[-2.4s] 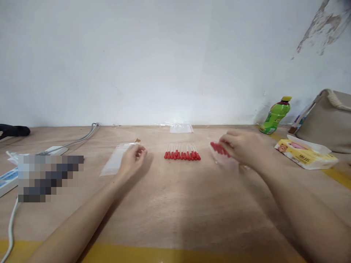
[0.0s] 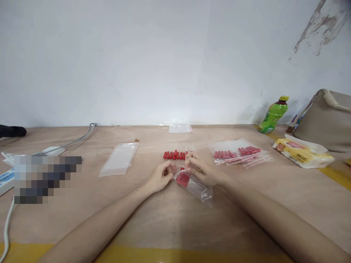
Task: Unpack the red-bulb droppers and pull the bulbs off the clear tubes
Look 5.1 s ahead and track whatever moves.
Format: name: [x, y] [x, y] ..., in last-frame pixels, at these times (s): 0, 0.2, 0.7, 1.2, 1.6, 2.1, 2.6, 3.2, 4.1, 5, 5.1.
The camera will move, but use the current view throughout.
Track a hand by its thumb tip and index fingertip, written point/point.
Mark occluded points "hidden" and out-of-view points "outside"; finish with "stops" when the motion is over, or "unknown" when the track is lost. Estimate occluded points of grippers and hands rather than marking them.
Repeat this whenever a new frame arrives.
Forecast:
clear zip bag of droppers: [192, 184] [191, 185] [188, 179] [189, 179] [190, 179] [187, 178] stops
bunch of red-bulb droppers: hidden hidden hidden [185, 176] [183, 176] [148, 156] [156, 151] [160, 152] stops
left hand: [175, 174]/[175, 171] [175, 176]/[177, 174] [177, 173]/[179, 178] [182, 176]/[182, 175] [183, 178]/[182, 175] [142, 152]/[142, 150] [159, 154]/[158, 151] [165, 155]/[162, 150] [157, 153]/[156, 153] [182, 190]/[186, 181] [181, 188]/[184, 182]
right hand: [187, 170]/[187, 173] [187, 172]/[185, 171] [195, 190]/[193, 177] [195, 188]/[192, 177] [195, 188]/[193, 179] [195, 188]/[193, 178] [195, 188]/[193, 178] [196, 187]/[192, 176] [196, 187]/[192, 176] [195, 185]/[191, 176] [195, 184]/[192, 176]

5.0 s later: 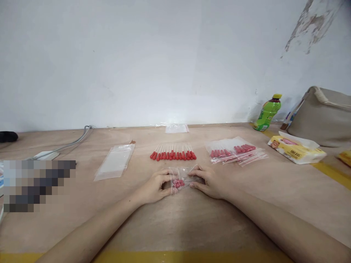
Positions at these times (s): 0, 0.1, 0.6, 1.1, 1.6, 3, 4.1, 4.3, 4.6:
bunch of red-bulb droppers: [181, 183] [181, 183] [178, 178] [170, 173] [142, 143] [153, 152] stops
left hand: [178, 191]/[182, 182] [177, 189]/[180, 183] [175, 179]/[174, 177] [167, 172]/[166, 170] [140, 148]/[141, 144] [156, 155]/[152, 153] [167, 198]/[177, 179] [167, 185]/[173, 176] [177, 178]/[171, 171]
right hand: [192, 185]/[188, 176] [192, 185]/[188, 176] [191, 187]/[189, 176] [193, 191]/[188, 177] [193, 191]/[189, 177] [193, 191]/[189, 177] [195, 196]/[188, 174] [199, 185]/[193, 171] [219, 162]/[212, 156]

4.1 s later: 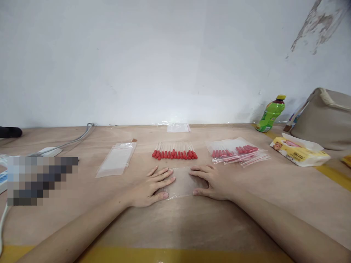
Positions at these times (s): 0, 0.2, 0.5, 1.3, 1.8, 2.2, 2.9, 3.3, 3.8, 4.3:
clear zip bag of droppers: [182, 183] [182, 182] [184, 183] [118, 157] stops
clear zip bag of droppers: [224, 152] [224, 152] [223, 152] [209, 159] [171, 189] [170, 188] [170, 187] [171, 187] [171, 187] [169, 184]
left hand: [167, 196]/[177, 178] [168, 184]/[174, 175] [177, 177]/[172, 170] [120, 150]/[110, 143] [183, 182]/[187, 168] [180, 176]/[189, 174] [180, 176]/[185, 179] [179, 175]/[184, 179] [181, 177]/[184, 177] [177, 174]/[178, 177]
right hand: [195, 195]/[189, 174] [199, 184]/[193, 170] [220, 162]/[213, 156] [222, 141]/[223, 145] [183, 179]/[183, 167] [186, 188]/[190, 175] [188, 184]/[187, 186] [187, 184]/[188, 189] [187, 179]/[186, 182] [189, 178]/[189, 180]

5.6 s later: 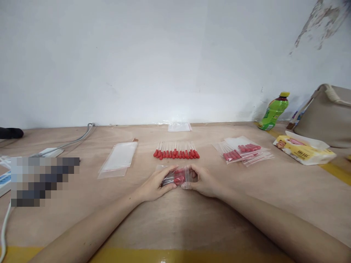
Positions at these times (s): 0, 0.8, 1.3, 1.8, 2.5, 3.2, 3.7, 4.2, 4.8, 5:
bunch of red-bulb droppers: hidden [184, 176] [187, 177] [192, 173] [211, 144] [201, 152] [201, 153] [201, 153] [201, 153] hidden
bunch of red-bulb droppers: hidden hidden hidden hidden [181, 179] [181, 179] [181, 179] [181, 177] [190, 174] [199, 161]
left hand: [175, 185]/[179, 167] [175, 186]/[179, 169] [175, 185]/[179, 169] [174, 186]/[178, 170] [175, 185]/[178, 171] [175, 185]/[179, 171] [173, 183]/[178, 171] [174, 187]/[179, 170] [174, 191]/[182, 173] [174, 193]/[183, 176]
right hand: [183, 186]/[183, 175] [189, 179]/[183, 179] [189, 184]/[183, 178] [194, 178]/[191, 171] [212, 145]/[210, 144] [199, 156]/[198, 148] [188, 182]/[186, 174] [185, 182]/[185, 178] [191, 176]/[188, 173] [203, 159]/[199, 156]

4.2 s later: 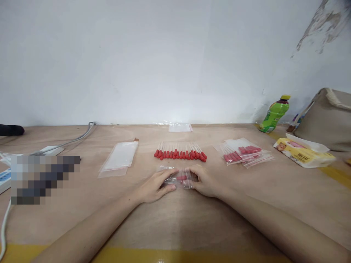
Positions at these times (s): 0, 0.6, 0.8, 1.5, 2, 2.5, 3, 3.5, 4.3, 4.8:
clear zip bag of droppers: [177, 178] [178, 176] [179, 178] [176, 186] [174, 186] [134, 154] [120, 161] stops
clear zip bag of droppers: hidden hidden hidden [242, 148] [242, 148] [242, 148] [243, 149] [193, 178] [174, 193] [173, 193]
bunch of red-bulb droppers: [182, 178] [191, 174] [200, 162] [184, 150] [187, 152] hidden hidden hidden hidden hidden
left hand: [174, 187]/[179, 171] [174, 191]/[182, 173] [174, 193]/[183, 177] [180, 185]/[188, 175] [171, 174]/[168, 168] [132, 149]/[127, 148] [119, 150]/[110, 143] [159, 163]/[159, 157] [186, 176]/[195, 177] [185, 176]/[187, 180]
right hand: [185, 182]/[185, 179] [191, 177]/[188, 174] [204, 160]/[199, 157] [184, 148]/[179, 147] [186, 151]/[185, 150] [233, 157]/[233, 143] [249, 141]/[250, 143] [202, 156]/[206, 160] [187, 183]/[188, 169] [186, 182]/[190, 169]

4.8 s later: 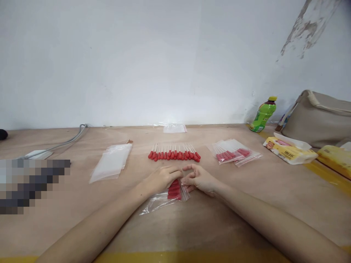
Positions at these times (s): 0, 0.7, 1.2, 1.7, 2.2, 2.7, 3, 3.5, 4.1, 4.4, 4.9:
clear zip bag of droppers: [167, 194] [167, 194] [167, 193] [166, 193] [164, 189] [172, 184] [173, 180] stops
bunch of red-bulb droppers: hidden hidden hidden hidden hidden [174, 182] [175, 178] [184, 172] [217, 137] [206, 146] [198, 152]
left hand: [179, 177]/[181, 181] [180, 179]/[184, 180] [177, 176]/[179, 179] [181, 182]/[177, 187] [175, 173]/[178, 174] [170, 192]/[173, 171] [172, 187]/[176, 171] [169, 183]/[171, 173] stops
right hand: [180, 182]/[184, 170] [181, 182]/[184, 169] [184, 186]/[183, 184] [186, 181]/[187, 187] [186, 176]/[180, 175] [180, 189]/[178, 178] [180, 183]/[177, 177] [186, 178]/[185, 170] [221, 143]/[220, 136] [207, 151]/[205, 146] [205, 156]/[198, 151]

